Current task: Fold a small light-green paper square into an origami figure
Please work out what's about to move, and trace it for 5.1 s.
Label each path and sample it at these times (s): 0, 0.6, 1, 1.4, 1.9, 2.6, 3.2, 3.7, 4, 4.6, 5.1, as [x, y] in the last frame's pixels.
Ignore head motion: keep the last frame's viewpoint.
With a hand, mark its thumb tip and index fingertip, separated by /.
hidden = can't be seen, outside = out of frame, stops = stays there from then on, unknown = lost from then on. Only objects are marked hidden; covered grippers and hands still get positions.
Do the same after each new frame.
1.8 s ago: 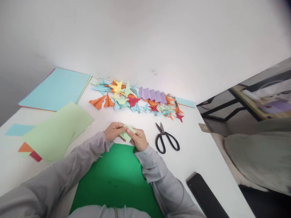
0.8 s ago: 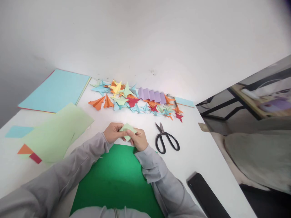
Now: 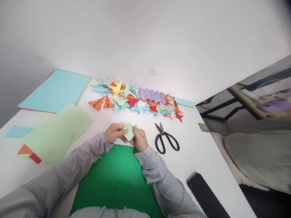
small light-green folded origami paper: [129, 132] [126, 137] [126, 133] [124, 133] [124, 132] [124, 130] [125, 128] [124, 128] stops
left hand: [131, 131]/[130, 136] [130, 133]/[127, 136] [129, 128]/[126, 131] [127, 126]/[125, 130] [128, 126]/[125, 129] [126, 125]/[124, 127] [125, 124]/[122, 132] [126, 124]/[123, 131] [129, 126]/[121, 131] [128, 125]/[120, 129] [126, 122]/[120, 130]
right hand: [135, 125]/[131, 143] [127, 130]/[128, 138] [128, 129]/[128, 135] [127, 129]/[126, 136] [126, 131]/[125, 135] [124, 131]/[125, 133] [125, 129]/[125, 131] [124, 129]/[125, 129] [121, 130]/[124, 131] [119, 131]/[123, 132] [123, 130]/[123, 131]

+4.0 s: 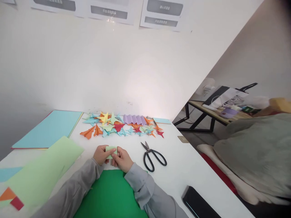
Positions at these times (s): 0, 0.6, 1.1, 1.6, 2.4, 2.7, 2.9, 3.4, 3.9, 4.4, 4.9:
left hand: [116, 148]/[110, 154] [115, 147]/[109, 153] [114, 145]/[110, 154] [116, 149]/[112, 155] [116, 148]/[112, 155] [113, 145]/[109, 157] [112, 144]/[110, 157] [117, 151]/[112, 156] [114, 145]/[111, 154] [116, 149]/[112, 154] [112, 144]/[111, 153]
right hand: [110, 153]/[113, 155] [108, 154]/[112, 156] [111, 153]/[112, 155] [111, 153]/[112, 156] [113, 151]/[113, 157] [112, 153]/[114, 159] [111, 155]/[112, 161] stops

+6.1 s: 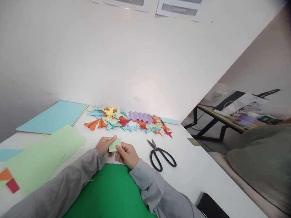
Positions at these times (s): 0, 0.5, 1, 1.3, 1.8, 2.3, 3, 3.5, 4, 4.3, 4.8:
left hand: [117, 135]/[115, 148] [118, 138]/[116, 147] [121, 141]/[116, 146] [119, 139]/[112, 147] [120, 142]/[120, 144] [119, 141]/[119, 140] [119, 140]/[120, 138] [118, 140]/[119, 138] [118, 139]/[118, 139] [118, 139]/[119, 138] [122, 142]/[120, 143]
right hand: [116, 145]/[116, 154] [116, 145]/[118, 156] [121, 140]/[122, 150] [121, 141]/[121, 146] [121, 142]/[123, 143] [120, 141]/[122, 140] [121, 142]/[121, 138] [122, 142]/[122, 139] [122, 143]/[122, 138] [122, 142]/[122, 138] [122, 143]/[121, 141]

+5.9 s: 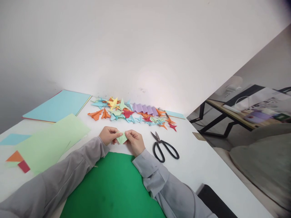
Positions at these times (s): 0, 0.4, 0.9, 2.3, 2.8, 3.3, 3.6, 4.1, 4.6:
right hand: [125, 131]/[124, 135] [123, 133]/[124, 136] [123, 133]/[124, 137] [124, 132]/[124, 139] [122, 133]/[127, 141] [126, 131]/[126, 144] [126, 131]/[125, 142] stops

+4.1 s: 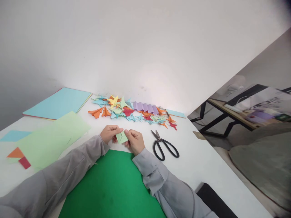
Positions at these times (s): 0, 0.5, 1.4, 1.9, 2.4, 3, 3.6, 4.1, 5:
small light-green folded origami paper: [121, 137] [121, 138] [123, 135] [121, 134] [122, 138] [123, 135] [122, 132] [121, 135] [123, 131]
left hand: [124, 129]/[119, 134] [125, 130]/[120, 135] [127, 136]/[123, 133] [126, 138]/[126, 132] [125, 131]/[122, 134] [126, 134]/[125, 132] [127, 137]/[120, 127] [124, 128]/[120, 129] [127, 138]/[121, 129]
right hand: [125, 129]/[126, 140] [124, 130]/[124, 138] [127, 128]/[126, 138] [121, 132]/[124, 137] [120, 134]/[123, 138] [127, 128]/[125, 137] [127, 127]/[126, 135] [122, 131]/[124, 134] [128, 127]/[125, 129]

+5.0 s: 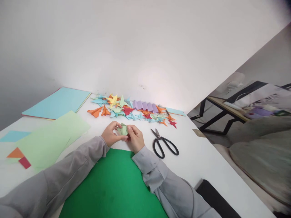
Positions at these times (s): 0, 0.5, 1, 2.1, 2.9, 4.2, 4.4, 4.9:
left hand: [127, 137]/[121, 128] [124, 131]/[120, 128] [123, 129]/[121, 130] [125, 130]/[124, 127] [123, 128]/[123, 124] [124, 130]/[122, 129] [125, 132]/[122, 130] [128, 133]/[120, 130]
right hand: [128, 126]/[125, 128] [129, 126]/[121, 127] [125, 128]/[124, 132] [127, 128]/[128, 127] [124, 133]/[123, 127] [125, 129]/[126, 129] [126, 128]/[128, 129] [127, 128]/[131, 130]

